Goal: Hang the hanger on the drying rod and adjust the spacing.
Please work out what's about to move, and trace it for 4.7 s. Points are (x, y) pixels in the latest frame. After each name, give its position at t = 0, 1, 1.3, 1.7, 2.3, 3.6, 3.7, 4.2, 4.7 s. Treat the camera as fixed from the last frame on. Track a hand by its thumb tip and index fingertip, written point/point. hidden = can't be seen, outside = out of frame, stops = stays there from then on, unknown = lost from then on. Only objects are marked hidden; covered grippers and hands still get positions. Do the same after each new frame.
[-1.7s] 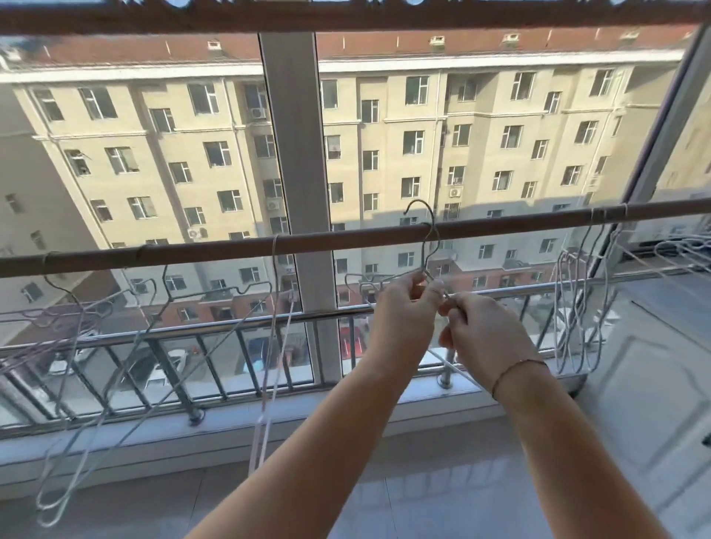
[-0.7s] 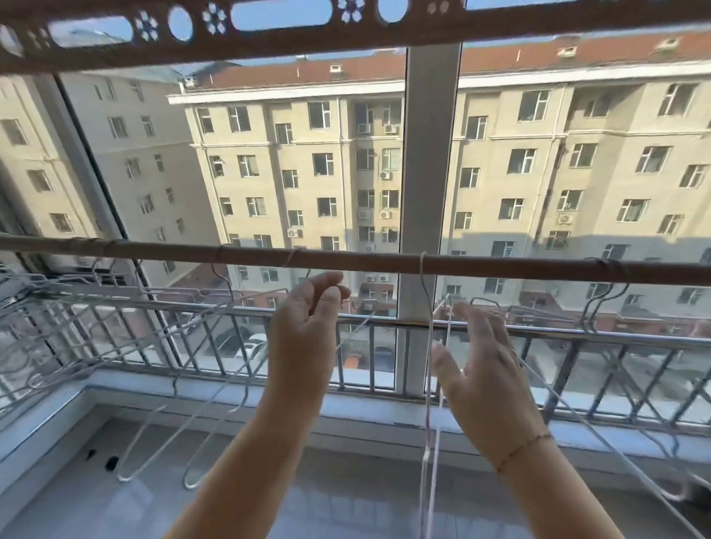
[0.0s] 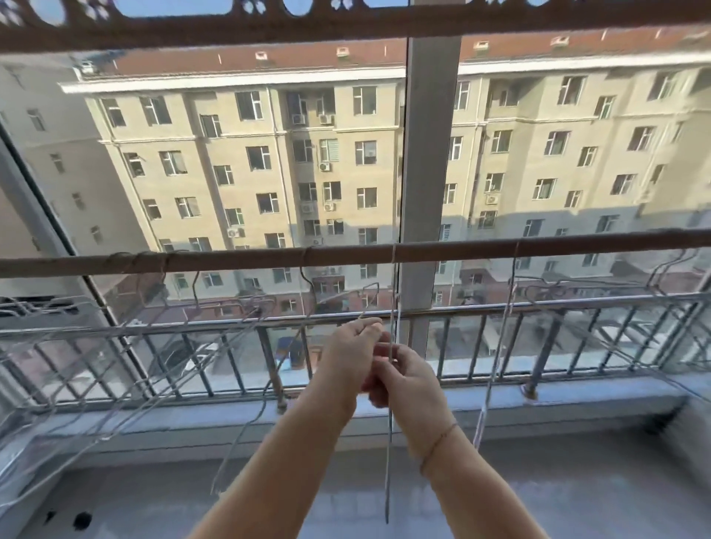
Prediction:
white wire hanger: (392, 372) (384, 391) (405, 425) (471, 408) (511, 352) hidden hidden hidden (325, 350)
pale pink wire hanger: hidden hidden hidden hidden hidden (47, 361) (66, 363) (109, 350) (153, 413)
left hand: (377, 323)/(393, 332) (385, 378)/(398, 370) (397, 386)/(410, 384) (461, 374)/(475, 388) (504, 309)/(522, 309) (126, 334)/(143, 316) (139, 336)/(149, 328) (191, 314)/(203, 319) (207, 398)/(216, 396)
right hand: (373, 358)/(364, 358) (429, 368)/(422, 338) (454, 395)/(447, 405) (504, 412)/(496, 423) (534, 341)/(513, 323) (152, 355)/(170, 344) (143, 358)/(170, 353) (183, 339)/(173, 342) (244, 391)/(244, 370)

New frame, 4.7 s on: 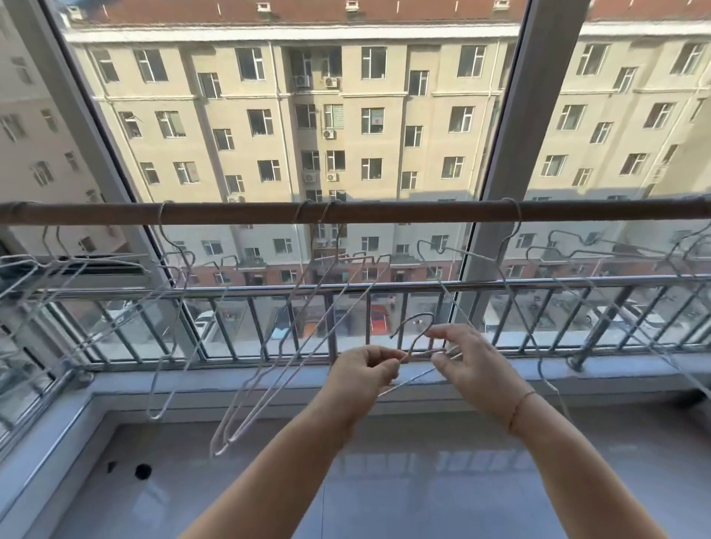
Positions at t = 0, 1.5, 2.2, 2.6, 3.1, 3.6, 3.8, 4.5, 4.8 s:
pale pink wire hanger: (405, 372) (496, 331) (474, 319) stops
pink wire hanger: (309, 333) (309, 333) (375, 336) (390, 330) (371, 368) (399, 399) (428, 407) (479, 351) (472, 339)
left hand: (398, 360)/(410, 358) (368, 266)/(367, 241) (362, 274)/(379, 264) (386, 275)/(391, 274) (369, 352)/(380, 349) (374, 358)/(372, 368) (422, 365)/(429, 377) (464, 268)/(478, 296) (429, 277)/(439, 281)
right hand: (431, 354)/(421, 333) (494, 316)/(492, 299) (350, 309)/(351, 307) (360, 303)/(365, 308) (414, 349)/(407, 317) (437, 396)/(427, 407) (448, 406)/(434, 409) (474, 303)/(458, 307) (467, 316)/(462, 303)

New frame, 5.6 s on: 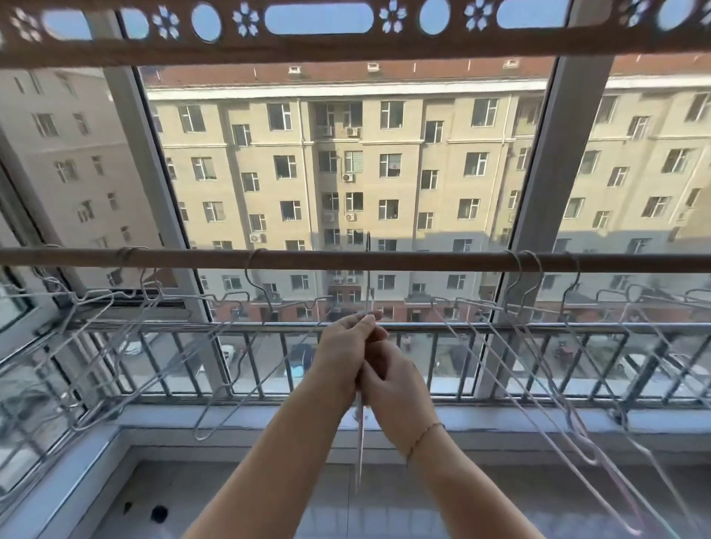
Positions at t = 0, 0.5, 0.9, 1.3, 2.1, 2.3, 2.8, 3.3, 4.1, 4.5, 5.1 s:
pale pink wire hanger: (364, 372) (368, 394) (377, 453) (433, 425) (499, 368) (496, 364) hidden hidden hidden hidden hidden
white wire hanger: hidden hidden hidden hidden hidden hidden hidden outside (99, 322) (113, 382) (122, 426)
left hand: (371, 319)/(385, 319) (369, 398)/(384, 389) (342, 411)/(364, 413) (427, 395)/(440, 401) (516, 366)/(522, 366) (495, 352)/(503, 339) (214, 341)/(226, 317) (75, 354)/(91, 324) (190, 311)/(194, 318) (199, 373)/(211, 368) (202, 389)/(200, 383)
right hand: (357, 357)/(347, 352) (414, 393)/(410, 375) (413, 433)/(416, 444) (472, 432)/(451, 434) (502, 360)/(510, 347) (504, 366)/(523, 333) (268, 372)/(272, 329) (99, 350)/(95, 358) (194, 321)/(177, 333) (221, 371)/(217, 372) (208, 435)/(194, 451)

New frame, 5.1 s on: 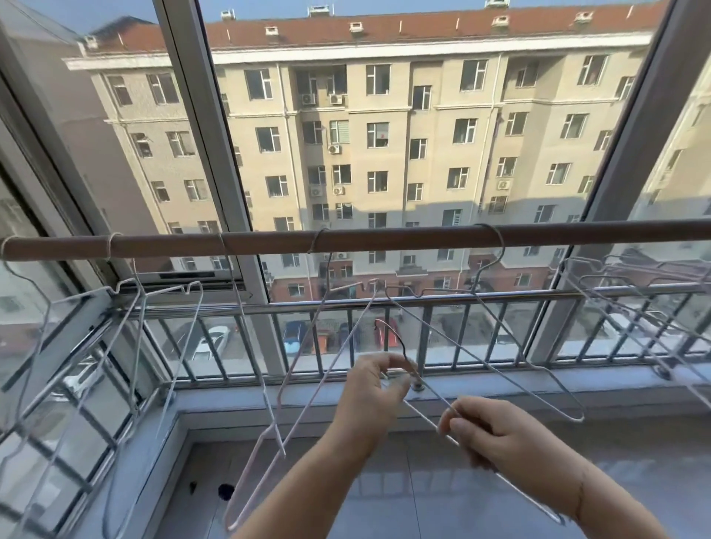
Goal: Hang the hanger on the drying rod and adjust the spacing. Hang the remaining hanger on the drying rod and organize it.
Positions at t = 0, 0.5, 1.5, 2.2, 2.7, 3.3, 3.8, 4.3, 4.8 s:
white wire hanger: (439, 417) (475, 347) (426, 320) (426, 320) (426, 320) (426, 320) (426, 320) (426, 320) hidden
pink wire hanger: (306, 372) (306, 372) (322, 352) (330, 384) (344, 424) (427, 372) (469, 340) (453, 354) hidden
left hand: (414, 371)/(420, 365) (464, 304)/(470, 300) (329, 293)/(340, 303) (346, 342)/(359, 343) (340, 389)/(354, 393) (428, 332)/(435, 345) (452, 278)/(460, 296) (379, 295)/(386, 290) (53, 331)/(74, 310)
right hand: (450, 419)/(443, 435) (478, 332)/(463, 349) (301, 360)/(323, 318) (378, 337)/(369, 327) (390, 393)/(382, 401) (434, 361)/(417, 360) (451, 301)/(439, 303) (450, 334)/(447, 308) (110, 451)/(111, 383)

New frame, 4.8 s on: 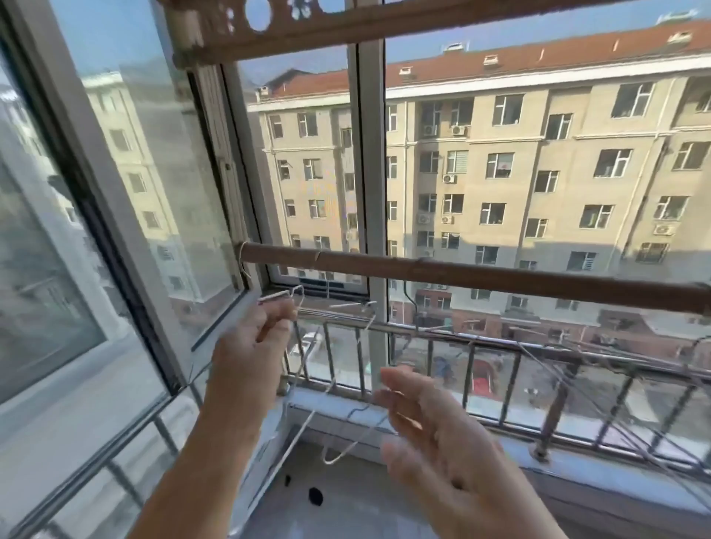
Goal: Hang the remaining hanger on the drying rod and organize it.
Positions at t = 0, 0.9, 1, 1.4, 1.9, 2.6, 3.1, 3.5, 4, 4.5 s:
pale blue wire hanger: (317, 383) (338, 334) (335, 352) (316, 385) (334, 414) (366, 409) (359, 365) (338, 349) (322, 358) (329, 349)
left hand: (286, 317)/(302, 302) (347, 306)/(350, 308) (344, 325)/(348, 321) (330, 350)/(340, 349) (330, 391)/(340, 393) (359, 364)/(365, 381) (362, 310)/(373, 318) (345, 277)/(356, 282) (246, 282)/(250, 275) (270, 297)/(278, 284)
right hand: (366, 443)/(360, 377) (330, 311)/(322, 307) (329, 329)/(326, 322) (356, 357)/(353, 336) (369, 403)/(358, 393) (366, 401)/(351, 399) (342, 337)/(338, 337) (332, 296)/(323, 302) (326, 318)/(320, 331) (385, 302)/(391, 302)

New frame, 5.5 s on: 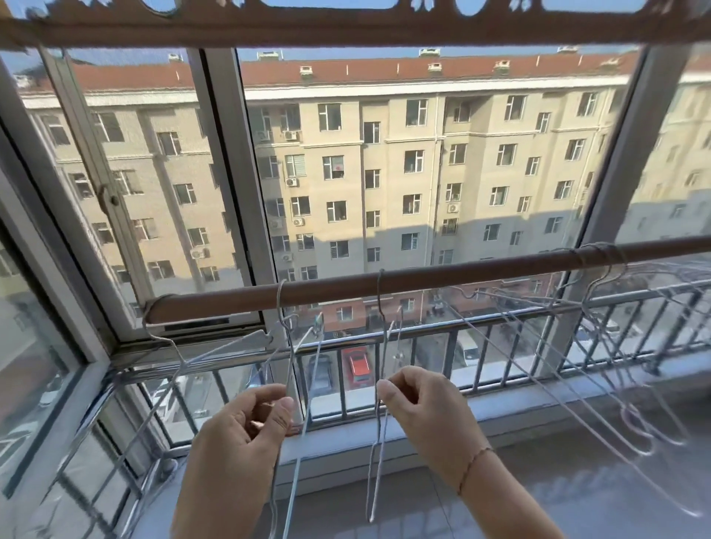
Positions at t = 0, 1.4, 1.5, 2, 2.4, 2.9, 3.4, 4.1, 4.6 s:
white wire hanger: (594, 345) (594, 345) (594, 345) (594, 345) (594, 345) (569, 350) (560, 364) (552, 366) (518, 356)
white wire hanger: (561, 350) (561, 350) (561, 350) (561, 350) (561, 350) (541, 354) (507, 375) (481, 381) (463, 357)
pink wire hanger: (544, 372) (538, 394) (523, 402) (507, 380) stops
white wire hanger: (381, 395) (428, 396) (429, 399) (427, 382) (427, 382) (427, 382) (427, 382) (427, 382) hidden
left hand: (289, 397)/(292, 392) (412, 377)/(392, 355) (412, 380)/(392, 357) (445, 365)/(430, 342) (616, 339)/(606, 325) (613, 315)/(614, 316) (590, 331)/(605, 329) (582, 333)/(588, 332) unknown
right hand: (378, 376)/(388, 403) (503, 338)/(488, 322) (490, 345)/(471, 330) (548, 329)/(533, 314) (624, 318)/(616, 309) (604, 320)/(597, 323) (614, 329)/(618, 338) (637, 332)/(638, 341) unknown

